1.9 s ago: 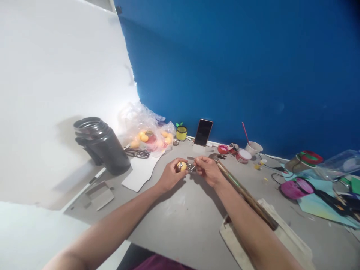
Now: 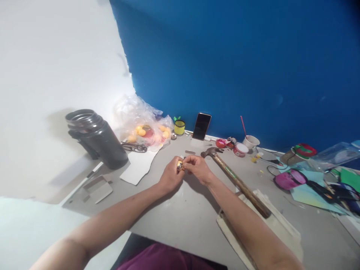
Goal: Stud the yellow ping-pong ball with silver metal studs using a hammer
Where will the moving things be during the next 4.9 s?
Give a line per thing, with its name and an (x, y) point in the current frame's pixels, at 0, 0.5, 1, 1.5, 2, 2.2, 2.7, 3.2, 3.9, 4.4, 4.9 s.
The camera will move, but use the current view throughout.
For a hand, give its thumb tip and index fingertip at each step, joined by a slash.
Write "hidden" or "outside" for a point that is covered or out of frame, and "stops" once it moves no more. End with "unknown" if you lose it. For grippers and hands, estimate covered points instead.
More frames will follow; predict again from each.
wooden-handled claw hammer: (235, 180) (235, 180) (235, 180) (235, 180) (235, 180) (235, 180) (235, 180) (235, 180) (237, 178) (244, 176) (224, 169)
left hand: (183, 169)/(183, 167) (184, 168)/(184, 167) (187, 167)/(187, 163) (186, 164)/(185, 164) (188, 165)/(187, 164) (188, 166)/(187, 166) (189, 166)/(187, 166) (189, 168)/(188, 167) (186, 164)/(187, 164) (187, 165)/(188, 161) (185, 169)/(184, 164)
right hand: (181, 165)/(184, 165) (183, 165)/(183, 165) (185, 161)/(186, 162) (186, 161)/(188, 161) (185, 163)/(187, 163) (185, 164)/(187, 164) (185, 164)/(187, 165) (185, 167)/(188, 166) (215, 155)/(220, 155) (219, 154)/(222, 152) (199, 159)/(199, 152)

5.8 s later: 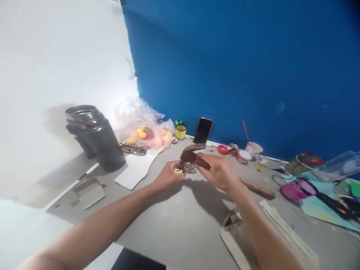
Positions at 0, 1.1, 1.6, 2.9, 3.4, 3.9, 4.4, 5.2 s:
wooden-handled claw hammer: (227, 173) (225, 172) (228, 171) (236, 187) stops
left hand: (184, 176)/(185, 174) (181, 175)/(183, 172) (184, 171)/(182, 169) (180, 158)/(181, 161) (185, 163)/(184, 168) (187, 168)/(184, 170) (186, 163)/(185, 168) (189, 171)/(187, 164)
right hand: (201, 163)/(199, 162) (201, 163)/(200, 163) (203, 160)/(204, 161) (196, 166)/(193, 168) (188, 165)/(189, 163) (187, 168)/(189, 167) (185, 165)/(189, 168) (191, 164)/(193, 165)

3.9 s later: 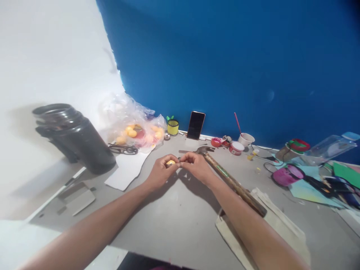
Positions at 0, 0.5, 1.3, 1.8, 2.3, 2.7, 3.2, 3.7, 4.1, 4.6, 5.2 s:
silver metal stud: (179, 164) (179, 161) (183, 159) (183, 162) (180, 165) (177, 168) (176, 169) (175, 169) (174, 168) (173, 168) hidden
left hand: (180, 164)/(177, 167) (178, 160)/(178, 165) (182, 167)/(180, 160) (179, 168)/(179, 167) (178, 169)/(176, 167) (178, 171)/(175, 170) (178, 171)/(172, 173) (177, 171)/(172, 173) (175, 170)/(173, 173) (173, 170)/(174, 172) (177, 172)/(177, 171)
right hand: (179, 164)/(182, 163) (178, 161)/(182, 164) (183, 160)/(185, 161) (182, 163)/(184, 163) (180, 166)/(182, 165) (176, 169)/(178, 168) (176, 171)/(177, 170) (174, 171)/(176, 171) (173, 170)/(175, 171) (172, 170)/(176, 170) (172, 166)/(180, 167)

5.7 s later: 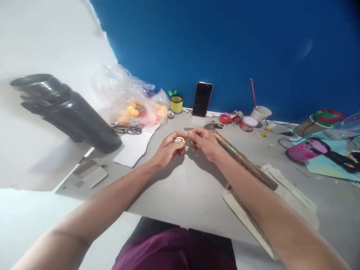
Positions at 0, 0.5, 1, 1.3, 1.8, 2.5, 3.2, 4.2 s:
left hand: (186, 144)/(186, 139) (180, 131)/(183, 131) (181, 134)/(184, 129) (180, 133)/(186, 128) (179, 132)/(186, 128) (188, 142)/(187, 129) (185, 140)/(185, 129) (181, 140)/(184, 130)
right hand: (186, 132)/(190, 139) (179, 144)/(179, 134) (178, 143)/(176, 134) (181, 138)/(176, 134) (183, 134)/(177, 134) (188, 131)/(179, 137) (184, 133)/(179, 141) (185, 133)/(178, 139)

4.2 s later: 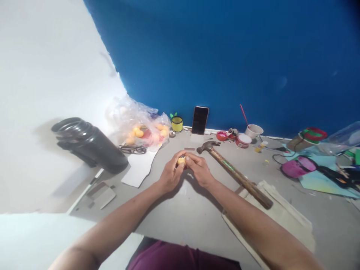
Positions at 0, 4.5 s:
black thermos flask: (92, 146) outside
left hand: (182, 162)/(185, 152) (72, 147)/outside
right hand: (185, 158)/(180, 162) (186, 156)/(185, 155)

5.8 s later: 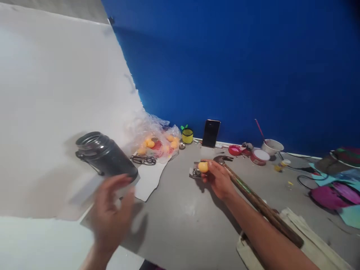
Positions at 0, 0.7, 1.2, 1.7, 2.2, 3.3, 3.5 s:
yellow ping-pong ball: (203, 167) (186, 162) (187, 168) (184, 170) (184, 166) stops
right hand: (208, 164)/(202, 164) (224, 157)/(223, 156) (226, 175)/(230, 172) stops

